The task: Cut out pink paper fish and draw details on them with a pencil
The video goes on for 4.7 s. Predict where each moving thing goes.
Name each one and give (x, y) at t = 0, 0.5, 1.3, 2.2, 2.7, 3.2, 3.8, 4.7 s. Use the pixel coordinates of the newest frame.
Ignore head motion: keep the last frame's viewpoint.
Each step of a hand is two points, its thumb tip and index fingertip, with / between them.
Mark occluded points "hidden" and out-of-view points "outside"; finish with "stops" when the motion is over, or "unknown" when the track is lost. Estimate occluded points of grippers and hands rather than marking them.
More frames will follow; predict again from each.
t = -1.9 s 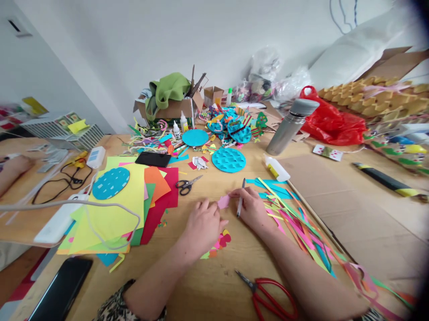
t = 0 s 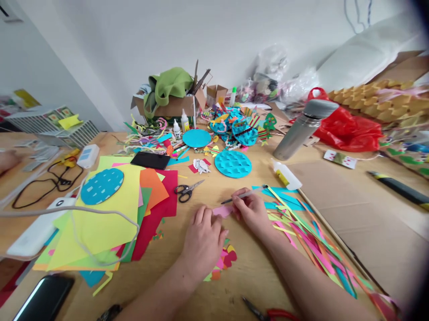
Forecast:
left hand: (224, 229)/(222, 220) (222, 227)/(223, 221) (221, 227)/(221, 222) (221, 227)/(221, 221) (221, 228)/(221, 222) (221, 227)/(222, 222) (222, 227)/(223, 222) (208, 222)/(218, 216)
right hand: (230, 195)/(234, 199) (226, 197)/(229, 202) (223, 198)/(226, 204) stops

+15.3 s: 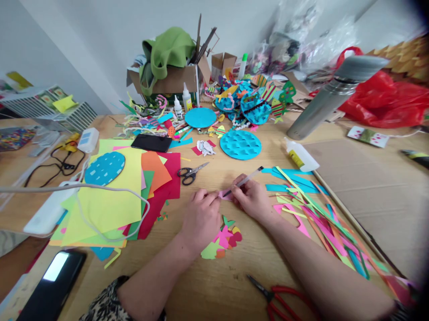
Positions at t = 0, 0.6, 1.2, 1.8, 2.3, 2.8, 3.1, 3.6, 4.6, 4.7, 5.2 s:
gray pen with black tip: (243, 182) (243, 182) (242, 182) (251, 190) (256, 189) (258, 179) (249, 178) (247, 180) stops
right hand: (230, 187)/(234, 192) (230, 187)/(234, 192) (229, 188)/(233, 193) (238, 184)/(233, 184) (239, 182)/(234, 180) (240, 177)/(240, 177) (234, 179)/(239, 182) (231, 181)/(236, 186) stops

